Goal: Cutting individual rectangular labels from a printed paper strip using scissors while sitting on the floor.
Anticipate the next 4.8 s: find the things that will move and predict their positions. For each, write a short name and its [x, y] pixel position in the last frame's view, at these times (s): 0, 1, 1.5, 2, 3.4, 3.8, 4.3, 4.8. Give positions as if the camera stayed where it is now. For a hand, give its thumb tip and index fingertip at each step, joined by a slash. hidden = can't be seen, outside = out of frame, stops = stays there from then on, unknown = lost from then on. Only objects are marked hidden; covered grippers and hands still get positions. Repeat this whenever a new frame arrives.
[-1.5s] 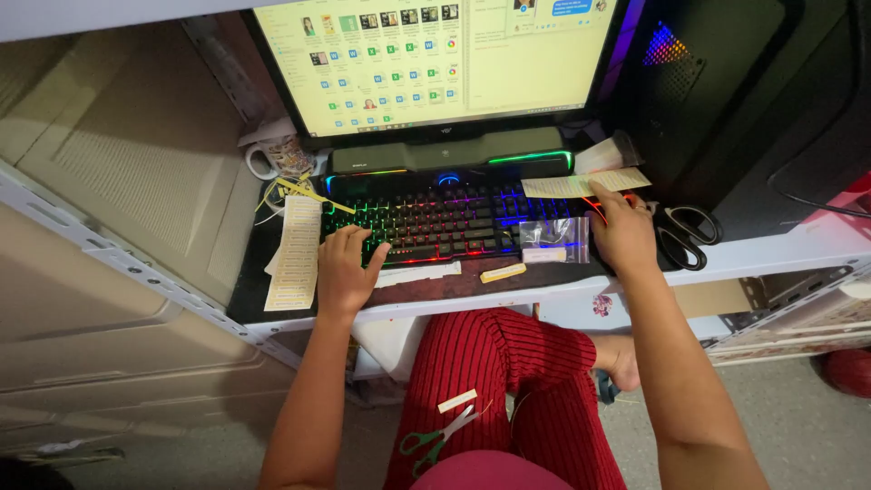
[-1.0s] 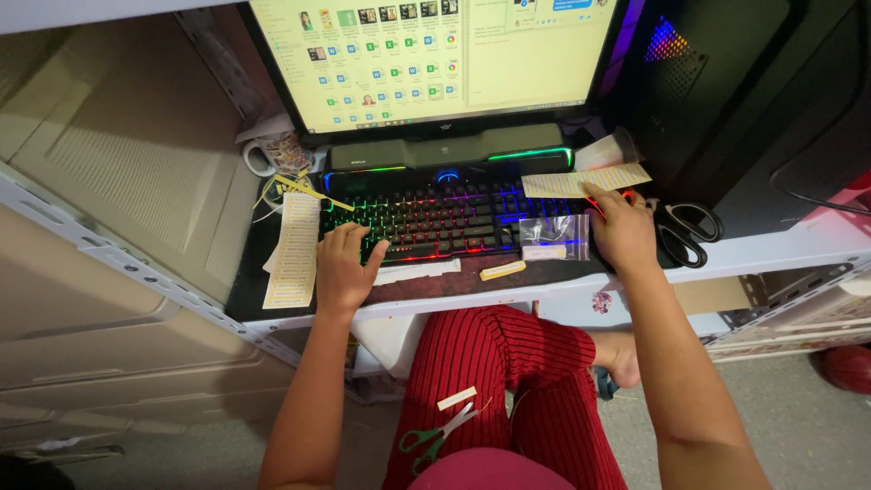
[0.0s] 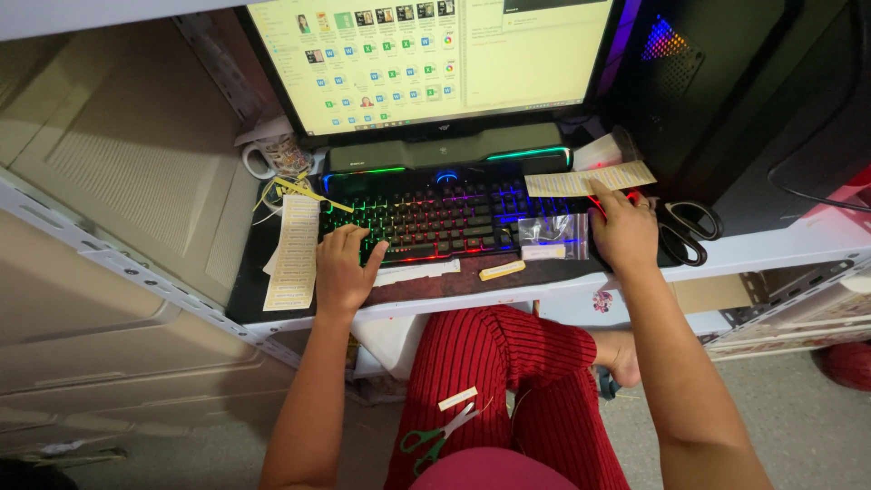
green-handled scissors: [442, 433] [442, 433] [442, 433] [442, 433] [463, 412] [462, 395] [471, 381] [491, 391]
small yellow-bordered paper label: [457, 399] [457, 399] [457, 399] [457, 399] [450, 349] [460, 305] [466, 296] [488, 307]
left hand: [387, 244]/[368, 235] [385, 244]/[368, 234] [378, 241]/[369, 231] outside [443, 362]/[442, 354] [454, 323]/[460, 316] [464, 312]/[466, 304] [485, 328]/[487, 305]
right hand: [592, 211]/[593, 183] [590, 209]/[590, 182] [590, 209]/[591, 180] [599, 209]/[619, 177] [472, 414]/[463, 402] [447, 414]/[453, 379] [475, 418]/[482, 393] [494, 415]/[490, 396]

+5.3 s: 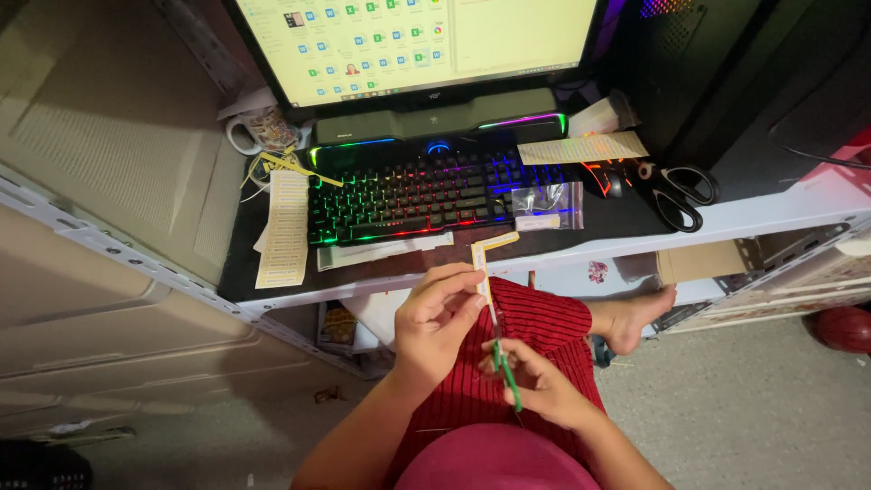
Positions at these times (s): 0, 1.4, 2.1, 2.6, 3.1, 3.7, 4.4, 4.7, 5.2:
green-handled scissors: [501, 353] [507, 342] stops
left hand: [482, 298]/[484, 278] [497, 310]/[494, 290] [500, 312]/[494, 294] [502, 313]/[496, 296] [501, 312]/[495, 295] [500, 313]/[494, 308] [502, 313]/[495, 303] stops

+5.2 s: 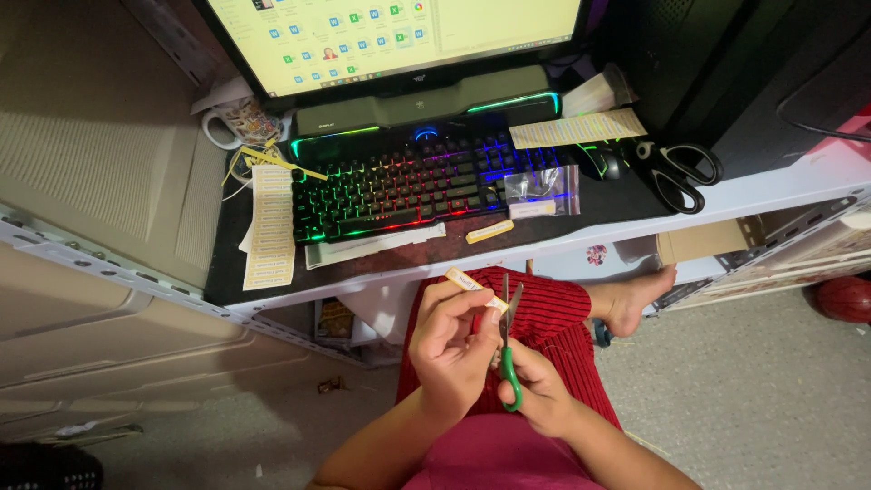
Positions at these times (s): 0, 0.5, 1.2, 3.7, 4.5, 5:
green-handled scissors: [505, 343] [502, 344] [500, 345] [520, 357] [548, 398] [541, 359]
small yellow-bordered paper label: [476, 290] [475, 288] [477, 286] hidden [524, 316] [517, 320]
left hand: [493, 310]/[488, 296] [488, 311]/[484, 290] [485, 309]/[486, 286] outside [521, 343]/[540, 329] [515, 342]/[524, 319]
right hand: [505, 388]/[472, 344] [502, 391]/[472, 352] [499, 392]/[472, 360] [515, 407]/[496, 357] [549, 460]/[512, 387] [540, 418]/[514, 379]

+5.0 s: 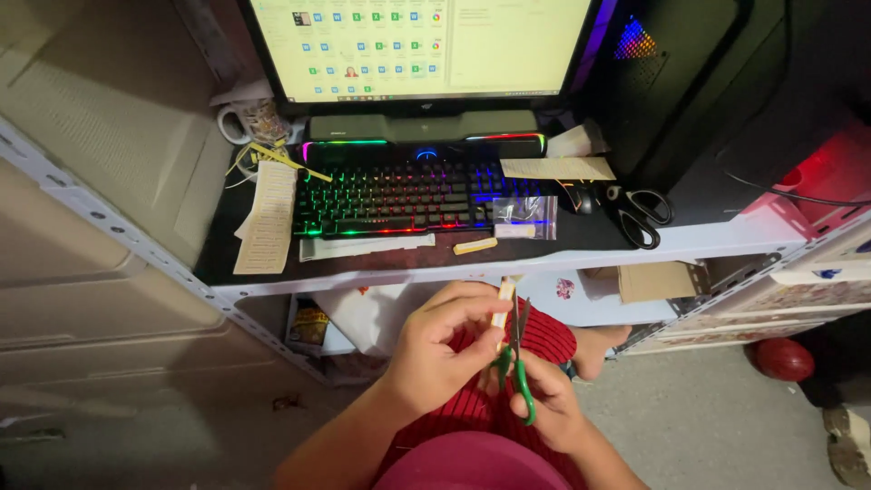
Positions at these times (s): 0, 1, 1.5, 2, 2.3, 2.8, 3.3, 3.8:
green-handled scissors: [517, 353] [502, 326] [498, 325] [496, 325] [498, 326] [498, 328] [499, 330] [510, 323]
small yellow-bordered paper label: [502, 308] [488, 301] [484, 301] [481, 303] [481, 304] [481, 303] stops
left hand: [498, 328]/[509, 307] [489, 314]/[497, 296] [485, 314]/[492, 294] [483, 316]/[490, 296] [482, 316]/[490, 298] [479, 315]/[490, 296] [477, 313]/[489, 295] [471, 304]/[483, 298]
right hand: [514, 402]/[491, 372] [499, 366]/[479, 354] [496, 364]/[476, 352] [494, 365]/[476, 358] [496, 367]/[476, 359] [501, 369]/[480, 362] [500, 372]/[475, 337] [506, 363]/[482, 322]

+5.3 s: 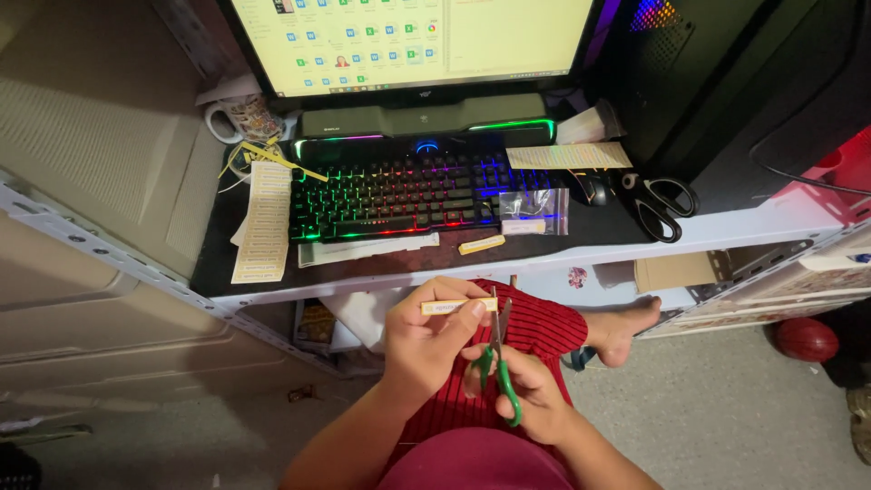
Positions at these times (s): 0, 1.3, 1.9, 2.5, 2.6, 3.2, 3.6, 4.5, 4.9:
right hand: [500, 404]/[467, 354] [494, 396]/[467, 358] [491, 397]/[466, 358] [490, 397]/[465, 357] stops

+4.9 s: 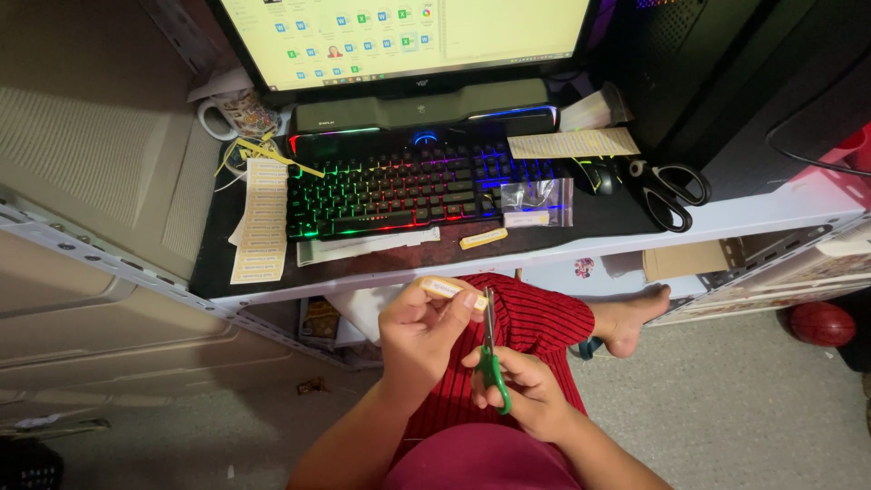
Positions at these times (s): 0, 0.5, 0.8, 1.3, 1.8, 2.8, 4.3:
green-handled scissors: [490, 348] [488, 351] [489, 354] [488, 353] [488, 353] [490, 356] [560, 300]
small yellow-bordered paper label: [455, 293] [455, 286] [455, 286] [455, 286] [455, 288] [457, 287] [498, 336]
left hand: [468, 296]/[471, 299] [466, 293]/[463, 304] [466, 293]/[466, 305] [468, 294]/[462, 307] [467, 296]/[460, 309] [471, 298]/[459, 310] [505, 347]/[498, 343]
right hand: [487, 393]/[467, 365] [486, 394]/[466, 367] [485, 399]/[465, 367] [485, 398]/[466, 367] [485, 399]/[466, 368] [487, 401]/[468, 373] [507, 321]/[539, 269]

